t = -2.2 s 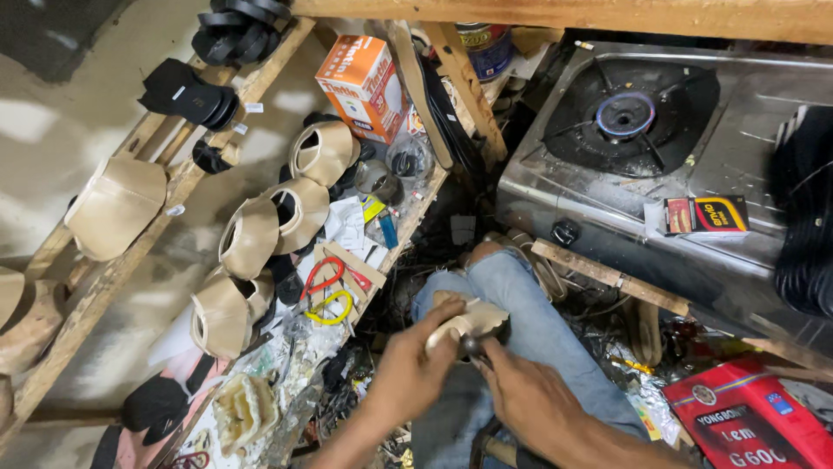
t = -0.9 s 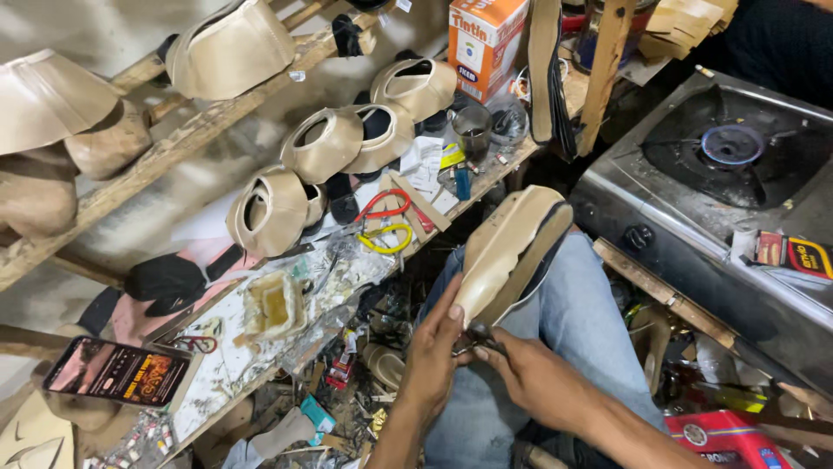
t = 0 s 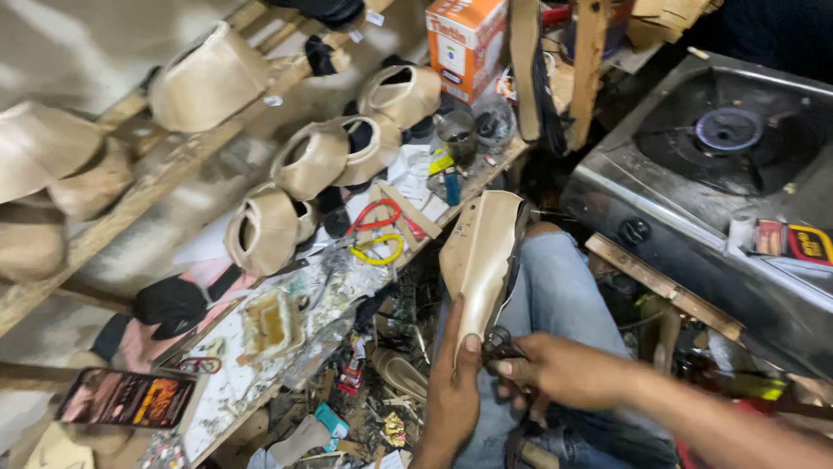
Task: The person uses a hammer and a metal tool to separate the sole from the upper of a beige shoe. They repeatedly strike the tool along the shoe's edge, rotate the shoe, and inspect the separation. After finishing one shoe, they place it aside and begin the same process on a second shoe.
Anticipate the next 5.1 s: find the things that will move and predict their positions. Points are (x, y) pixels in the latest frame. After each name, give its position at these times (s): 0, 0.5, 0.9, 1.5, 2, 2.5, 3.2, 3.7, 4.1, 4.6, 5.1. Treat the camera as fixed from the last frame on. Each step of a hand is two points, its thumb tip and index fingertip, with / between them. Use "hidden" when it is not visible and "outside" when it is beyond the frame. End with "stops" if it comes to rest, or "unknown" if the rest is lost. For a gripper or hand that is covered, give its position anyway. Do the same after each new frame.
beige shoe on a last: (483, 264) (491, 263) (489, 253) (480, 275) (527, 296) (531, 300) (540, 305) (538, 308) (533, 310) (512, 287) (526, 295)
metal lasting pliers: (501, 349) (492, 344) (497, 294) (410, 197) stops
hammer with wooden handle: (534, 453) (534, 453) (534, 453) (553, 423) (569, 399) (765, 368) (616, 328) (577, 267) (619, 250) (527, 384) (507, 437)
left hand: (470, 338)/(459, 303) (470, 322)/(463, 290) (471, 314)/(467, 275) (473, 254)/(438, 216) (525, 245)/(528, 217) (499, 229)/(517, 237) (506, 240)/(517, 245) (508, 246)/(521, 248) (499, 246)/(511, 250) (455, 224)/(471, 218) (505, 319)/(443, 244)
right hand: (500, 364)/(509, 383) (487, 355)/(482, 379) (509, 316)/(522, 296) (499, 231)/(499, 218) (565, 400)/(566, 387) (817, 333)/(802, 298) (656, 315)/(616, 311) (590, 278)/(580, 295) (577, 268)/(576, 282) (536, 378)/(540, 354) (553, 337)/(542, 265)

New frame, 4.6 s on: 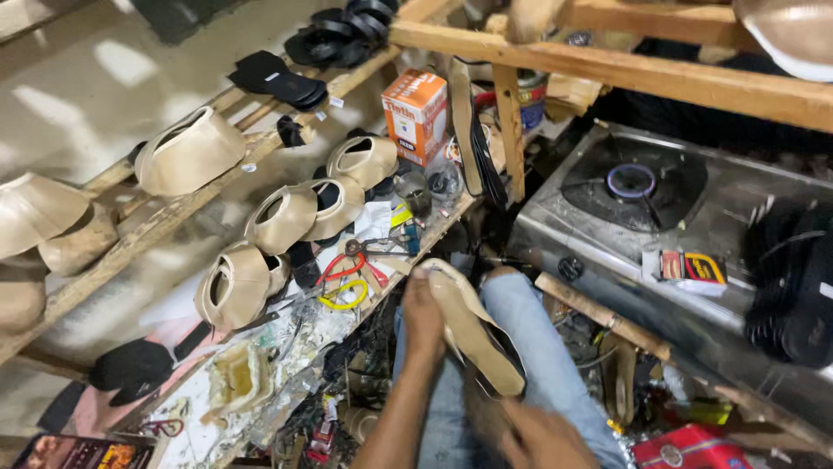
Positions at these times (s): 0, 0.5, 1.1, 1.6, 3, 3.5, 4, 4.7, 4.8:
beige shoe on a last: (471, 326) (475, 324) (430, 321) (430, 342) (486, 372) (506, 356) (515, 334) (646, 156) (639, 159)
hammer with wooden handle: (492, 419) (471, 452) stops
left hand: (415, 270)/(431, 265) (459, 348)/(400, 283) (451, 341)/(391, 272) (417, 359)/(390, 295) (512, 392)/(509, 329) (426, 334)/(441, 314) (560, 409)/(592, 394) (478, 388)/(473, 354) (478, 372)/(472, 343)
right hand: (500, 413)/(503, 390) (502, 362)/(487, 297) (445, 310)/(436, 268) (463, 355)/(466, 335) (525, 374)/(540, 347) (581, 352)/(568, 333) (591, 346)/(541, 356) (639, 208)/(672, 147) (629, 214)/(666, 154)

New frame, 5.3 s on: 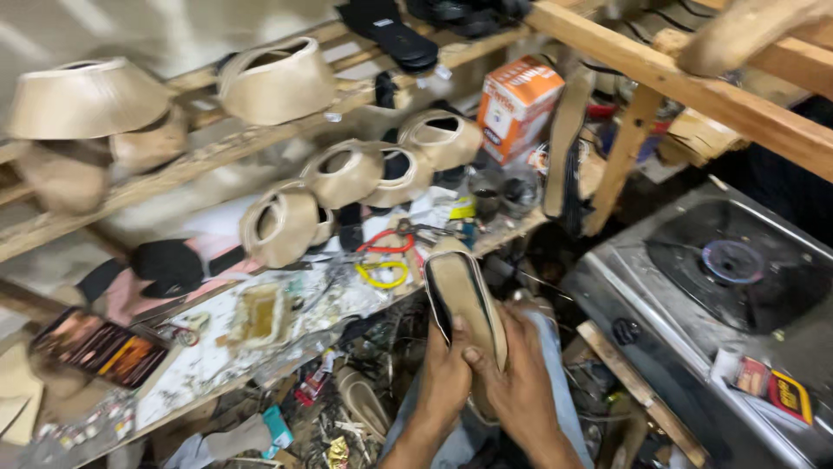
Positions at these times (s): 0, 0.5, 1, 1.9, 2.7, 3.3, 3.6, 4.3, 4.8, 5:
beige shoe on a last: (466, 313) (446, 330) (458, 358) (437, 350) (428, 347) (442, 333) (437, 331) (422, 344) (428, 343) (427, 356)
metal lasting pliers: (424, 233) (424, 233) (424, 233) (414, 231) (552, 390) (460, 336) (455, 336) (443, 348) (474, 395) (460, 383)
left hand: (463, 317)/(460, 299) (424, 318)/(429, 299) (451, 356)/(450, 327) (432, 338)/(416, 321) (434, 344)/(410, 314) (441, 340)/(416, 313) (440, 346)/(414, 315) (432, 321)/(421, 298) (447, 305)/(424, 293) (425, 325)/(421, 326)
right hand: (478, 345)/(497, 306) (477, 343)/(493, 279) (477, 352)/(475, 321) (410, 242)/(419, 221) (557, 400)/(549, 374) (477, 361)/(479, 356) (469, 355)/(481, 353) (452, 365)/(455, 357) (496, 409)/(490, 402) (477, 409)/(473, 399)

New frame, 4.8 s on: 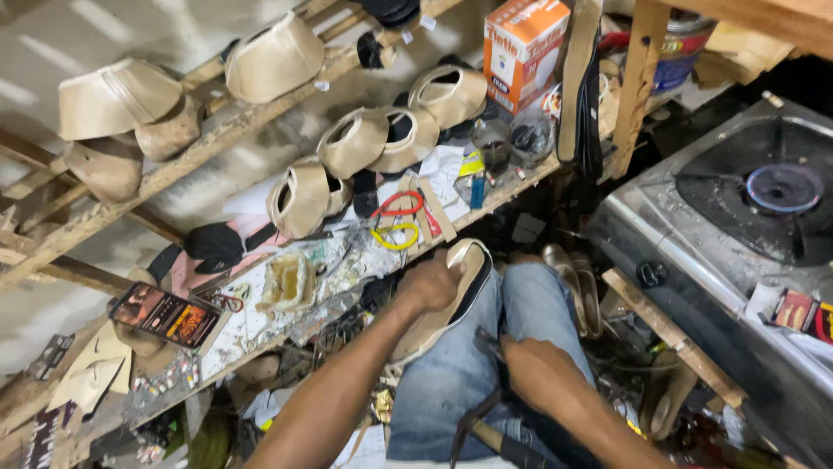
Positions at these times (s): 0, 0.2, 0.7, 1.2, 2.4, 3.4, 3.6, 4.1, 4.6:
beige shoe on a last: (449, 300) (446, 311) (447, 303) (449, 304) (446, 310) (446, 325) (454, 330) stops
metal lasting pliers: (489, 344) (472, 333) (438, 332) (459, 326) (480, 433) outside stops
hammer with wooden handle: (492, 436) (492, 436) (492, 436) (492, 436) (492, 436) (520, 437) (577, 370) (497, 377) (500, 346)
left hand: (464, 261)/(443, 253) (440, 282)/(440, 284) (427, 311)/(424, 289) (433, 313)/(430, 282) (460, 286)/(449, 247) (407, 265)/(444, 252) (409, 271)/(449, 255) (425, 277)/(447, 255) (422, 269)/(450, 255)
right hand: (516, 358)/(511, 352) (494, 357)/(492, 349) (467, 348)/(464, 330) (490, 347)/(488, 339) (494, 450)/(494, 428) (507, 461)/(510, 438) (570, 398)/(569, 377) (496, 378)/(488, 359) (502, 354)/(501, 358)

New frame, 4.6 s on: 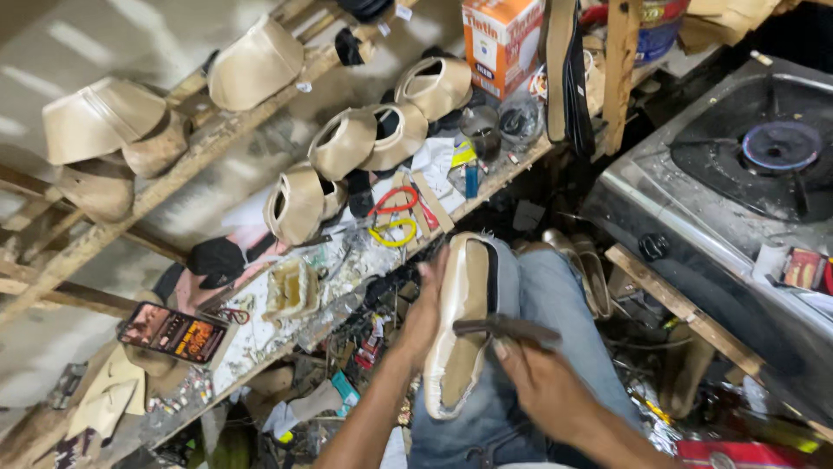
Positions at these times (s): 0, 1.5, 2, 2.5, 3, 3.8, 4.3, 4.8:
beige shoe on a last: (459, 323) (463, 300) (470, 293) (465, 291) (474, 270) (491, 267) (476, 278) (473, 281)
metal lasting pliers: (495, 456) (496, 431) (479, 324) (461, 286) (466, 281) (487, 277) (479, 267) (481, 266)
hammer with wooden handle: (508, 334) hidden (511, 399) stops
left hand: (422, 262)/(449, 247) (435, 334)/(425, 304) (455, 331)/(441, 292) (444, 329)/(437, 289) (449, 305)/(440, 275) (471, 295)/(457, 262) (463, 273)/(461, 251) (466, 261)/(469, 247)
right hand: (509, 341)/(509, 345) outside/(532, 467) (513, 340)/(511, 321) (490, 296)/(482, 275) (505, 306)/(511, 296) (523, 307)/(515, 292) (495, 295)/(505, 287) (494, 301)/(497, 291)

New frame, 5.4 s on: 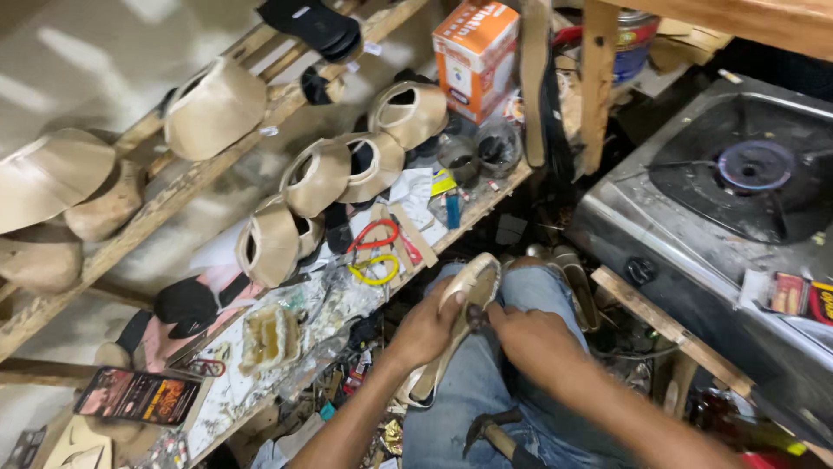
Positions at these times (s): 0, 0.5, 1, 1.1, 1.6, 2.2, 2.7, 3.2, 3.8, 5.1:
beige shoe on a last: (454, 323) (461, 327) (531, 321) (522, 321) (517, 325) (509, 328) (510, 313) (504, 313) (491, 321) (635, 325)
metal lasting pliers: (478, 318) outside outside outside outside outside outside outside hidden hidden
hammer with wooden handle: (504, 442) (517, 435) (706, 435) (578, 322) (549, 339) (512, 349) (550, 366) (568, 297) (487, 448) (487, 448)
left hand: (460, 293)/(456, 276) (464, 324)/(460, 288) (516, 359)/(496, 303) (511, 351)/(495, 303) (498, 367)/(482, 309) (474, 374)/(444, 319) (470, 332)/(447, 295) (465, 339)/(439, 301) (443, 316)/(434, 283) (529, 339)/(496, 270)
right hand: (504, 331)/(501, 321) outside/(523, 440) (627, 379)/(601, 368) (591, 350)/(612, 342) (541, 364)/(548, 349) (511, 380)/(513, 367) (536, 377)/(529, 345) (573, 309)/(578, 304) (529, 389)/(544, 333) (705, 362)/(709, 323)

